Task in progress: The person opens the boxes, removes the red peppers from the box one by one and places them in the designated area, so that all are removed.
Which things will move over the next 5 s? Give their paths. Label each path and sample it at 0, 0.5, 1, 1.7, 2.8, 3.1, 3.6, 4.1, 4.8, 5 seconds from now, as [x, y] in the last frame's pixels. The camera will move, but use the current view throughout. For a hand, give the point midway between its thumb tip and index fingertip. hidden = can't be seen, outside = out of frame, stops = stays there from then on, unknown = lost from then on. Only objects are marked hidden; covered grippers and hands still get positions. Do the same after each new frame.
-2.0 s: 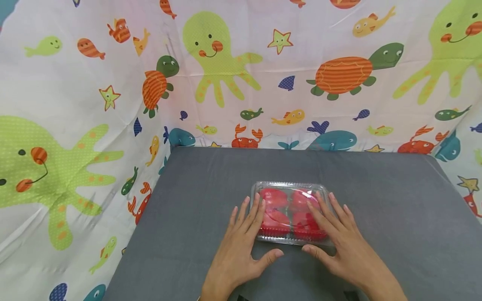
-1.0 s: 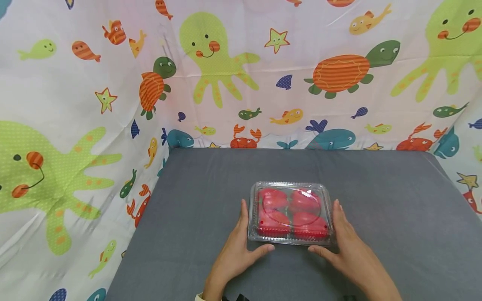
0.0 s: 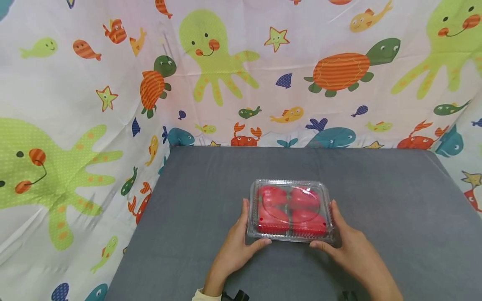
clear plastic clamshell box: [291, 211] [290, 210] [291, 209] [291, 209] [292, 207] [293, 207] [294, 206] [294, 203] [294, 198] [293, 197]
left hand: [258, 217] [258, 217] [255, 213] [253, 212] [254, 206] stops
right hand: [322, 222] [322, 221] [322, 222] [322, 223] [333, 211] [333, 202] [335, 193] [339, 182] [335, 178] [334, 177]

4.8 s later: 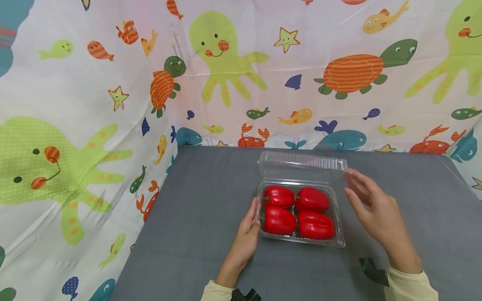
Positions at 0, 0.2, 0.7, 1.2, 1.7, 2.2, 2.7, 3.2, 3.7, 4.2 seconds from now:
clear plastic clamshell box: [301, 201] [301, 200] [301, 199] [302, 196] [301, 193] stops
right hand: [345, 182] [343, 181] [340, 180] [337, 179] [335, 177] [333, 175] [332, 173] [330, 173] [328, 172] [326, 173]

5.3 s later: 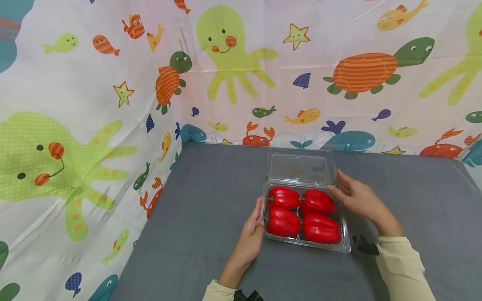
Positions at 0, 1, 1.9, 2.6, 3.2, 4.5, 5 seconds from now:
right hand: [332, 180] [318, 216] [314, 227] [315, 227] [317, 228] [319, 231] [318, 232]

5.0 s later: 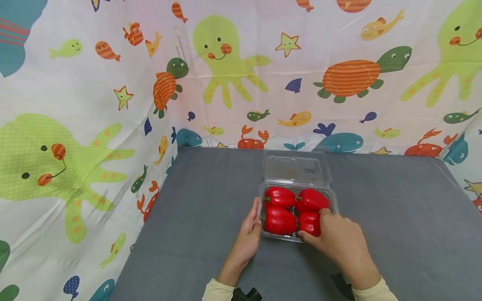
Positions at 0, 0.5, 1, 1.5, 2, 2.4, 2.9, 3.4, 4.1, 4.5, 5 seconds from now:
red bell pepper: [316, 224] [315, 223] [316, 224] [317, 221] [316, 222] [319, 223] [319, 224] [321, 224] [321, 223] [324, 217] [336, 201]
right hand: [312, 229] [313, 229] [312, 228] [314, 227] [314, 225] [315, 228] [313, 231] [316, 231] [320, 225] [320, 215] [334, 201]

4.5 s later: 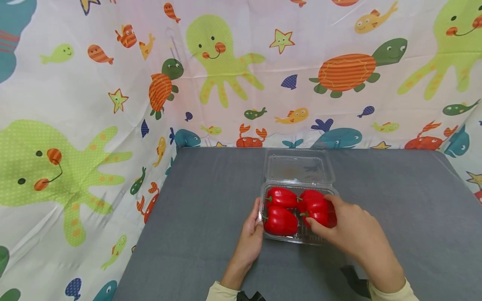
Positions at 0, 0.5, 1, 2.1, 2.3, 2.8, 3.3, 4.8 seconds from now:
red bell pepper: [322, 214] [334, 197] [346, 190] [356, 185] [356, 186] [356, 188] [356, 190] [358, 192]
right hand: [318, 212] [332, 198] [346, 189] [356, 187] [355, 188] [356, 190] [355, 192] [346, 182]

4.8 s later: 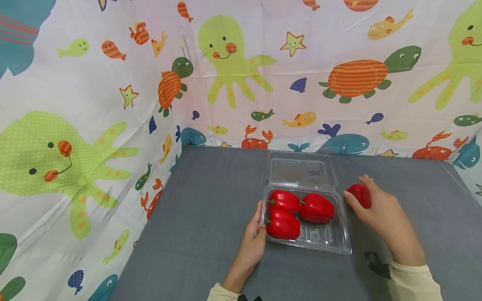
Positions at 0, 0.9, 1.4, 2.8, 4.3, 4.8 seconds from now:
right hand: [352, 188] [317, 202] [313, 205] stops

